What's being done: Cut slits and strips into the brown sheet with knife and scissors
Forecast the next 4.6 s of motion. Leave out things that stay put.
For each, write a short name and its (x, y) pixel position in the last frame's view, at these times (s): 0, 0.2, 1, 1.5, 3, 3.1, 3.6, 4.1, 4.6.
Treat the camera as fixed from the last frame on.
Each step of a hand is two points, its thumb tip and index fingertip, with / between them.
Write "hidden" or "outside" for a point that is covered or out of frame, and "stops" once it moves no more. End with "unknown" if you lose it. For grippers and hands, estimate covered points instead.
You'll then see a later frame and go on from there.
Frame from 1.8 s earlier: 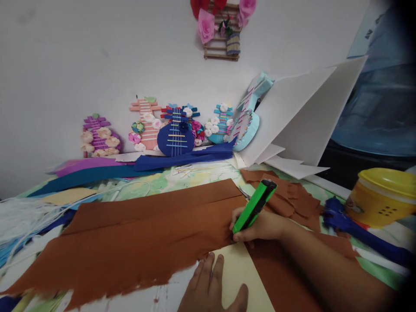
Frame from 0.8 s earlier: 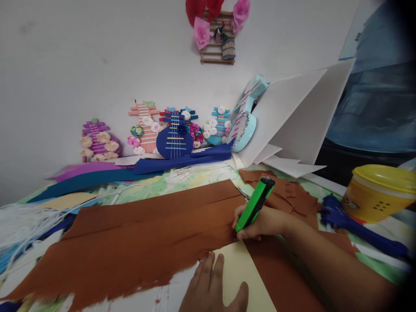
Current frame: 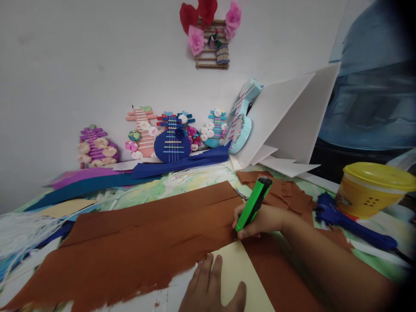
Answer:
green and black utility knife: (253, 206) (253, 206) (252, 204) (249, 199) (265, 213) (264, 215) (267, 209) (266, 209) (267, 214)
left hand: (216, 293)/(225, 270) (217, 293)/(225, 270) (221, 292)/(225, 268) (229, 290)/(242, 283) outside/(253, 276) outside/(253, 276) outside/(246, 254) outside/(245, 254) outside/(243, 253)
right hand: (240, 241)/(238, 229) (240, 240)/(238, 228) (238, 236)/(239, 226) (233, 221)/(234, 217) (237, 229)/(248, 229) (237, 231)/(247, 231) (238, 226)/(249, 228) (239, 230)/(250, 230) (239, 234)/(248, 233)

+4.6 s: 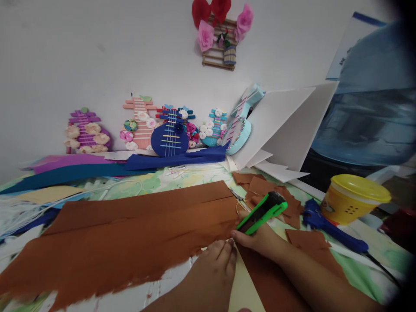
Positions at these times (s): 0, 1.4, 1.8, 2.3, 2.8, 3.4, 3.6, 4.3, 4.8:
left hand: outside/(236, 250) outside/(237, 249) (248, 297)/(237, 250) (256, 309)/(237, 248) unknown
right hand: (233, 231)/(242, 231) (235, 233)/(245, 233) (236, 233)/(246, 233) (236, 232)/(247, 233) (236, 231)/(247, 231) (236, 236)/(247, 235) (237, 231)/(247, 231) (236, 237)/(247, 236) (236, 240)/(248, 239)

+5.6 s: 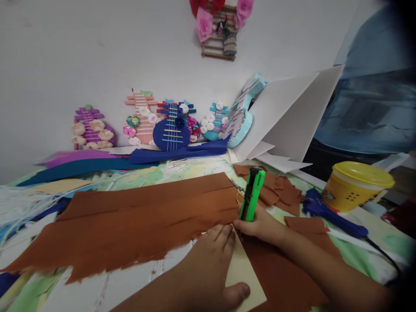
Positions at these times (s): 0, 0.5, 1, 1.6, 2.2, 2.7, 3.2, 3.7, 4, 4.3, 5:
green and black utility knife: (252, 196) (250, 201) (252, 198) (266, 187) (261, 200) (329, 167) (267, 206) (268, 207) (273, 211) (276, 215) (275, 210)
pale yellow card: (231, 269) (231, 269) (231, 269) (231, 269) (226, 273) (195, 279) stops
left hand: (249, 290)/(236, 232) (249, 289)/(236, 231) (248, 291)/(238, 233) (245, 295)/(242, 240) (239, 301)/(240, 249) (228, 282)/(220, 271) outside/(242, 281) outside/(240, 281) stops
right hand: (235, 223)/(245, 221) (233, 229)/(242, 229) (233, 225)/(234, 219) (240, 208)/(253, 213) (239, 210)/(248, 223) (277, 177)/(276, 193) (239, 223)/(244, 228) (239, 225)/(246, 232) (241, 226)/(247, 232) (240, 230)/(249, 234) (241, 229)/(250, 236)

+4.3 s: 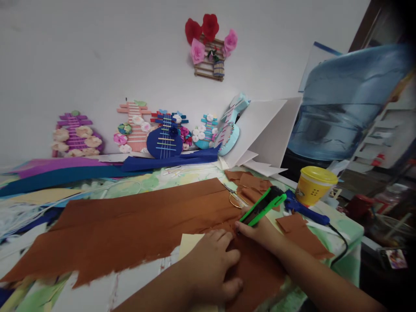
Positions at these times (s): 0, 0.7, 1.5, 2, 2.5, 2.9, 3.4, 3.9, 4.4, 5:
green and black utility knife: (263, 207) (261, 204) (262, 203) (259, 207) (261, 204) (254, 206) (255, 205) (258, 202) (253, 206) (256, 204)

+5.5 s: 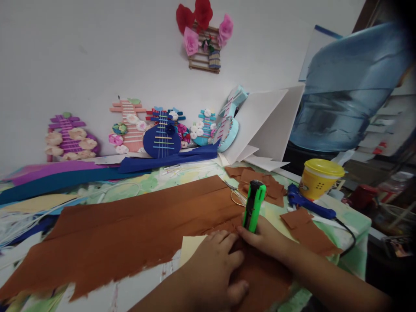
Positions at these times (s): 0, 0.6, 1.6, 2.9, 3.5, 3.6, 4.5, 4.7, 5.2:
green and black utility knife: (254, 207) (257, 205) (256, 207) (255, 215) (257, 209) (257, 210) (262, 201) (260, 209) (262, 211)
left hand: (250, 290)/(243, 259) (249, 291)/(242, 259) (250, 292)/(247, 246) (248, 291)/(249, 251) (249, 292)/(247, 253) (249, 292)/(247, 252) (248, 291)/(246, 254) (248, 291)/(247, 253) (247, 291)/(248, 260)
right hand: (237, 227)/(246, 233) (240, 224)/(250, 232) (239, 230)/(250, 234) (240, 241)/(252, 242) (243, 233)/(252, 235) (242, 235)/(252, 236) (243, 222)/(251, 228) (245, 232)/(254, 239) (246, 232)/(254, 243)

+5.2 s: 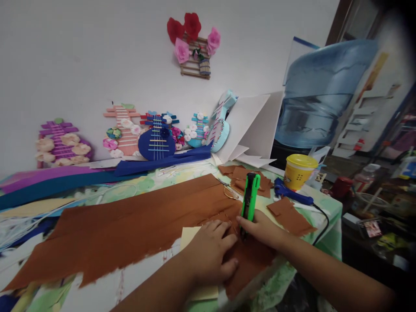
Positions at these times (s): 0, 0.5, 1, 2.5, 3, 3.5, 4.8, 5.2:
green and black utility knife: (250, 199) (245, 199) (252, 207) (259, 207) (258, 211) (258, 207) (257, 210) (260, 206)
left hand: (237, 265)/(238, 241) (237, 265)/(238, 242) (237, 265)/(239, 237) (238, 266)/(239, 256) (238, 271)/(242, 257) (237, 272)/(242, 258) (236, 274)/(243, 257) (237, 274)/(247, 250)
right hand: (236, 218)/(243, 227) (235, 221)/(243, 228) (236, 229)/(246, 232) (241, 230)/(249, 234) (239, 234)/(249, 237) (238, 231)/(250, 236) (237, 232)/(248, 235) (244, 230)/(251, 230)

